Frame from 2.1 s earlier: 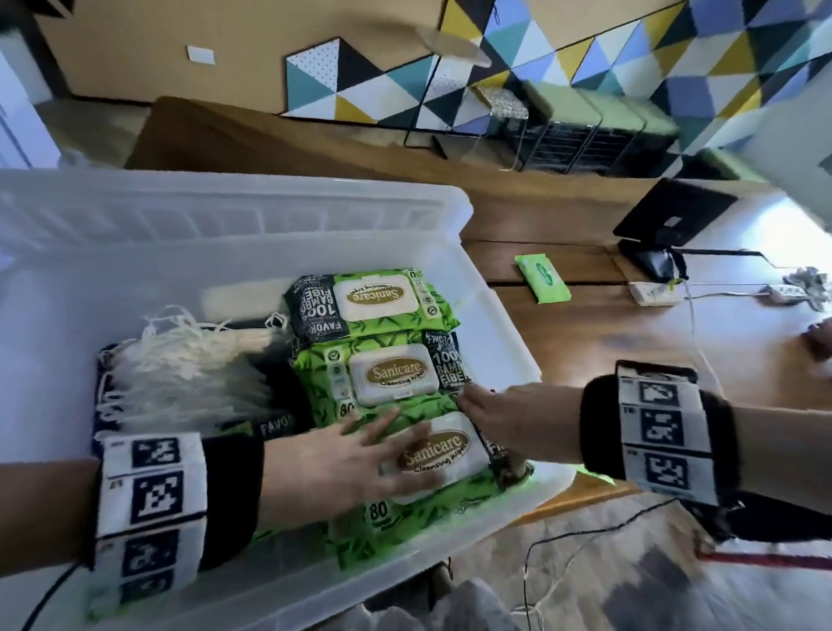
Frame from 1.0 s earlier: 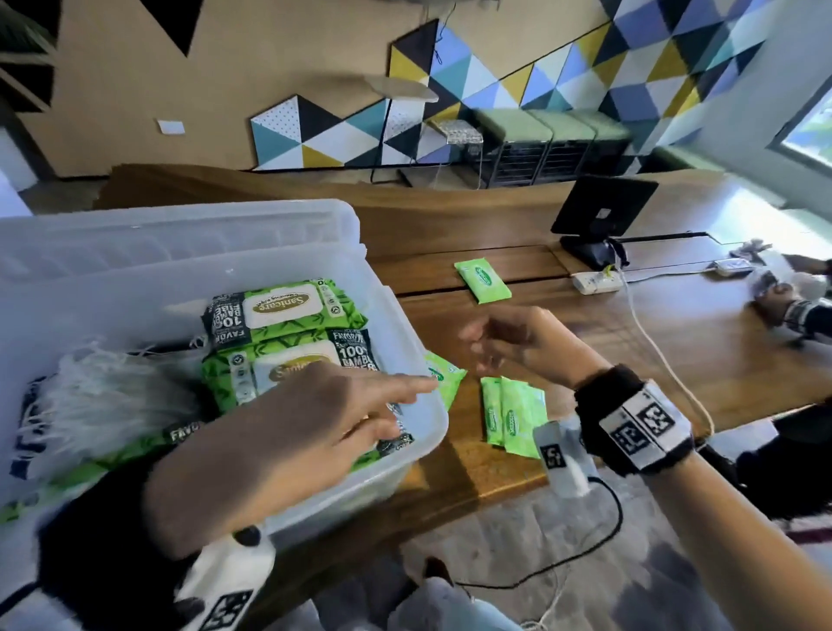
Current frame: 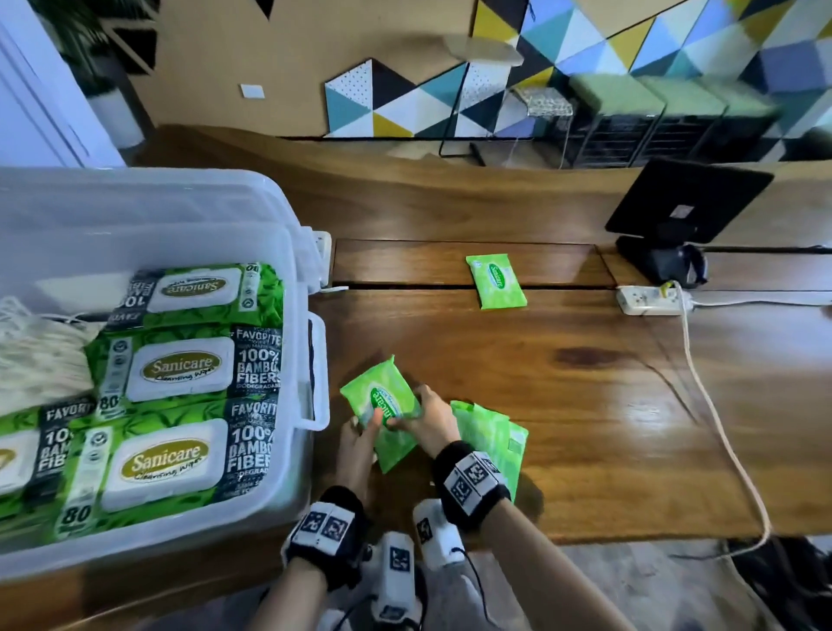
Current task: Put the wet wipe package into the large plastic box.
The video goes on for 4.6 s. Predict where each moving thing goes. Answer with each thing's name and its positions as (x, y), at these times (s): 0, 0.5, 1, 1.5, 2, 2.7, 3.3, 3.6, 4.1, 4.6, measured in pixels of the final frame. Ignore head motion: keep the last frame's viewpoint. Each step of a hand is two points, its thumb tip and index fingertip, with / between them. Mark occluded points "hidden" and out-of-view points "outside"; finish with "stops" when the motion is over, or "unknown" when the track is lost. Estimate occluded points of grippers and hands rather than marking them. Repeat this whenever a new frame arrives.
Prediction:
small green wet wipe pack: (382, 409) (405, 443) (422, 443) (406, 454) (397, 513) (355, 419) hidden hidden hidden hidden
small green wet wipe pack: (494, 442) (485, 447) (506, 464) (446, 477) (438, 482) (391, 439) (407, 446) (406, 453) hidden hidden
small green wet wipe pack: (515, 453) (515, 453) (515, 453) (515, 453) (515, 453) (465, 436) (473, 453) (455, 426) (419, 464) (406, 418)
left hand: (381, 413)/(375, 415) (398, 432)/(399, 428) (414, 432)/(416, 426) (407, 425)/(418, 432) (413, 431)/(437, 455) (402, 434)/(387, 421) (404, 418)/(401, 423) (399, 423)/(402, 420) (379, 414)/(402, 425) (416, 390)/(405, 383)
right hand: (385, 422)/(409, 400) (459, 466)/(514, 436) (518, 460)/(496, 451) (440, 458)/(423, 447) (419, 455)/(390, 420) (436, 461)/(494, 418) (475, 446)/(464, 440) (473, 424)/(461, 402) (406, 452)/(390, 433) (448, 308)/(457, 296)

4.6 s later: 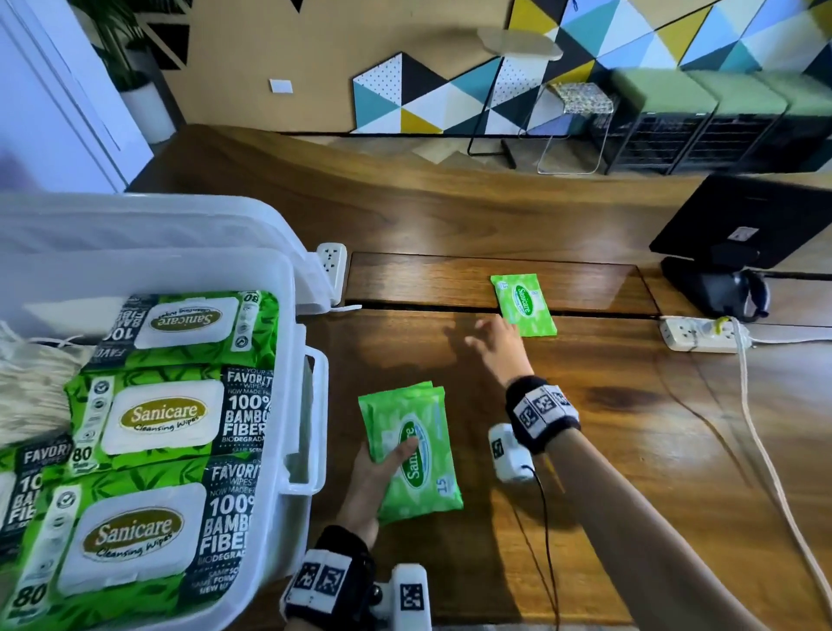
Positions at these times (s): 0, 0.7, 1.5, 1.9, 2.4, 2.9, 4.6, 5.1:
small green wet wipe pack: (415, 451) (432, 451) hidden hidden hidden hidden hidden hidden
small green wet wipe pack: (524, 304) (476, 362) (430, 545) (452, 579) outside outside outside outside
left hand: (422, 446)/(411, 429) (420, 443)/(422, 433) (386, 489)/(441, 500) (441, 506)/(453, 524) (489, 571)/(464, 526) outside outside outside
right hand: (463, 344)/(473, 330) (480, 393)/(475, 331) (466, 495)/(495, 422) (454, 525)/(449, 519) (463, 556)/(457, 471) outside outside/(38, 518) outside

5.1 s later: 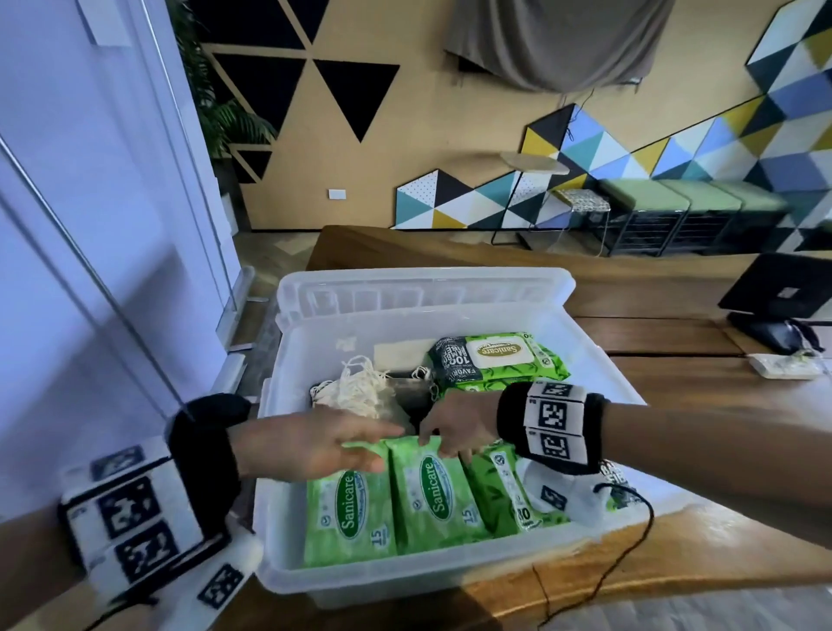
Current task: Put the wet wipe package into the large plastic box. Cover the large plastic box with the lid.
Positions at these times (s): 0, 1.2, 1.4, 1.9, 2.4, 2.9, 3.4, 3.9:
small green wet wipe pack: (435, 493) (464, 465) (464, 465) hidden hidden hidden hidden hidden
translucent plastic box lid: (426, 291) (485, 300) (476, 324) (469, 343) (461, 354) (455, 354) (451, 348) (450, 344)
left hand: (390, 466)/(417, 425) (489, 501)/(462, 489) (472, 488)/(443, 477) (454, 459)/(449, 419) (286, 361)/(252, 349) (273, 370)/(309, 394) (286, 372)/(277, 364) (292, 380)/(273, 366)
right hand: (445, 442)/(424, 438) (523, 291)/(488, 274) (515, 335)/(479, 313) (513, 413)/(480, 366) (495, 433)/(469, 388) (613, 366)/(648, 351) (598, 368)/(624, 355) (602, 360)/(615, 340)

